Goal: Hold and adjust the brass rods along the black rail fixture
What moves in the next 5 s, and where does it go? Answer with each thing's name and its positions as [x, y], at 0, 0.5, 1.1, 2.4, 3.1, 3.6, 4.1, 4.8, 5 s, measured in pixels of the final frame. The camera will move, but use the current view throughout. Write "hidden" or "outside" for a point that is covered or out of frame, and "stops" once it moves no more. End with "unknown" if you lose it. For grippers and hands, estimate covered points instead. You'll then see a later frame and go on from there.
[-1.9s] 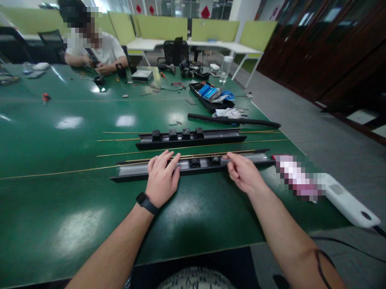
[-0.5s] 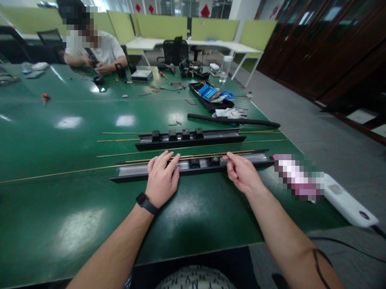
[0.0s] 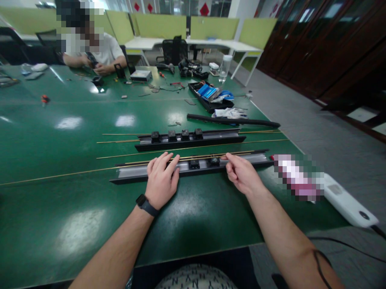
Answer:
long thin brass rod: [130, 166] [131, 167] [131, 166] [126, 167] [134, 166] [136, 166] [137, 166] stops

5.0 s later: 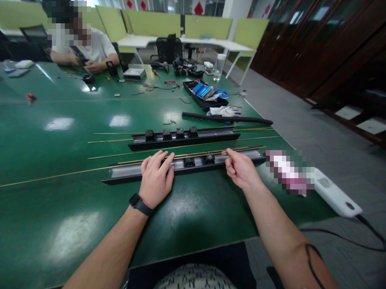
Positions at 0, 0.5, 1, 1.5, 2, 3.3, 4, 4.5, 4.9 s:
long thin brass rod: [133, 165] [134, 164] [135, 165] [136, 164] [137, 164] [138, 164] [140, 164] stops

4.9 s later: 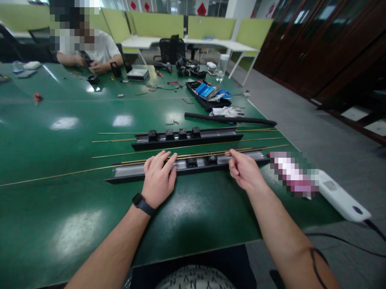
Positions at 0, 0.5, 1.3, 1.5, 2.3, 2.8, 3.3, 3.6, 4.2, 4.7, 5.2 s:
long thin brass rod: [144, 162] [145, 162] [147, 162] [148, 163] [150, 162] [150, 162] [153, 162] [156, 161] [159, 160] stops

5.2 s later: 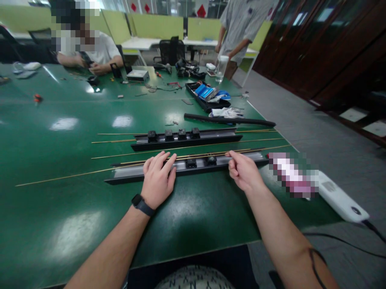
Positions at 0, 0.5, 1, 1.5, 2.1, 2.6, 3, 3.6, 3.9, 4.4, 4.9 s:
long thin brass rod: [160, 161] [163, 161] [164, 161] [166, 160] [167, 161] [166, 161] [168, 160] [162, 161] [162, 161] [173, 159] [175, 159]

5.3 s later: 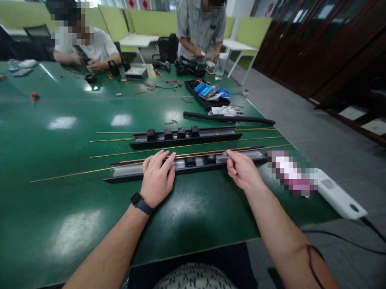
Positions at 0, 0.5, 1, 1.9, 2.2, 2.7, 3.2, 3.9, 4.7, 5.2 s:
long thin brass rod: [173, 158] [176, 158] [178, 157] [184, 156] [186, 156] [187, 156] [188, 156] [192, 156] [196, 155] [197, 156]

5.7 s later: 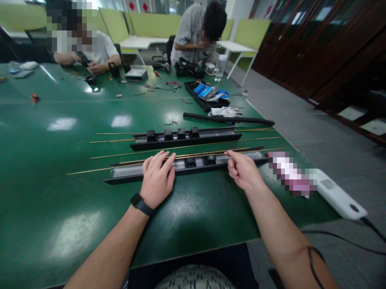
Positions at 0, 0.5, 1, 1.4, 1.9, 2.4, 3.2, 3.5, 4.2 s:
long thin brass rod: [201, 156] [202, 155] [203, 154] [204, 154] [206, 154] stops

